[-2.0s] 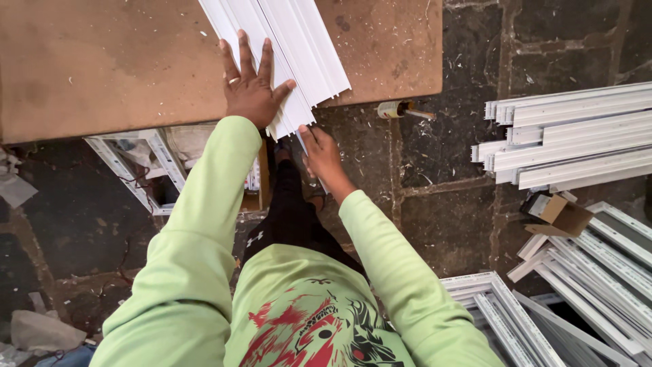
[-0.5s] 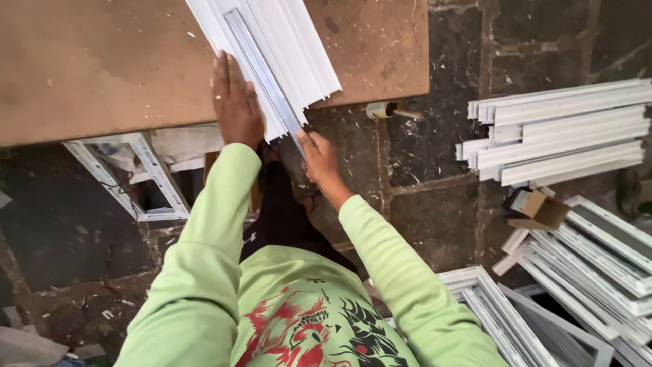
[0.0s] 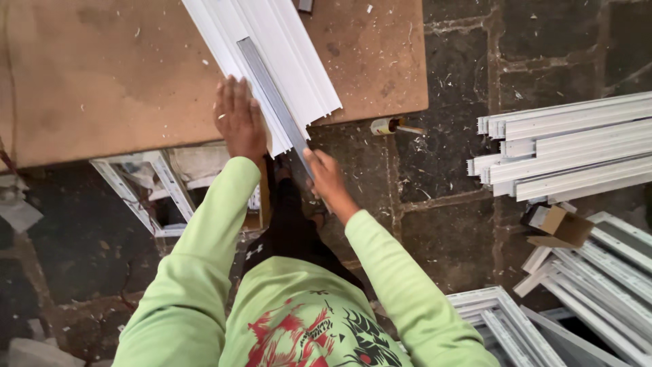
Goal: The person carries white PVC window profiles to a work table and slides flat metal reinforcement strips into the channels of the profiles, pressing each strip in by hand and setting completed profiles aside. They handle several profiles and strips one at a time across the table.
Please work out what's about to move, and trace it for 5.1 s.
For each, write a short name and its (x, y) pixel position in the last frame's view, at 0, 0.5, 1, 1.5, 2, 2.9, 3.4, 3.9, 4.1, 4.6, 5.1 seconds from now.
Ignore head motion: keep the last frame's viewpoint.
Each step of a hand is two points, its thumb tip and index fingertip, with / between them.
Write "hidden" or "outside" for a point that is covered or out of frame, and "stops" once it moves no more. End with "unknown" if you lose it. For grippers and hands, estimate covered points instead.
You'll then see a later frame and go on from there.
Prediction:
flat grey metal reinforcement strip: (283, 115) (350, 187) (340, 181) (336, 178) (328, 173) (335, 178) (330, 184) (334, 176) (323, 154) (326, 147) (320, 137)
left hand: (252, 99)/(242, 77) (296, 83)/(284, 54) (294, 88)/(283, 59) stops
right hand: (307, 152)/(307, 168) (371, 224)/(367, 236) (363, 218)/(365, 233) (358, 224)/(361, 240) (355, 222)/(357, 238) (356, 225)/(357, 240) (351, 229)/(351, 246) (360, 218)/(361, 233) (347, 191)/(348, 206) (338, 164)/(339, 179) (327, 140)/(325, 156)

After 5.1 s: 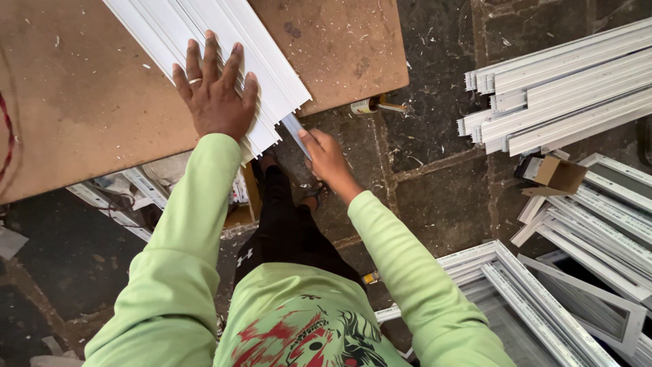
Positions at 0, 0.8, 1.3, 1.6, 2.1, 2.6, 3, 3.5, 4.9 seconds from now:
flat grey metal reinforcement strip: (293, 127) (290, 125) (293, 123) (302, 134) (358, 189) (279, 88) (266, 70) (258, 119) (167, 106)
left hand: (252, 77)/(239, 46) (252, 77)/(240, 47) (252, 76)/(240, 46) (251, 76)/(239, 45) (252, 74)/(239, 43) (208, 125)/(188, 108) (217, 196)/(211, 185) (209, 137)/(203, 126) (228, 124)/(239, 128)
right hand: (301, 131)/(302, 148) (292, 118)/(288, 125) (301, 127)/(304, 144) (319, 151)/(320, 164) (387, 223)/(385, 234) (320, 138)/(320, 153) (306, 115)/(307, 132) (304, 162)/(309, 178) (239, 153)/(246, 148)

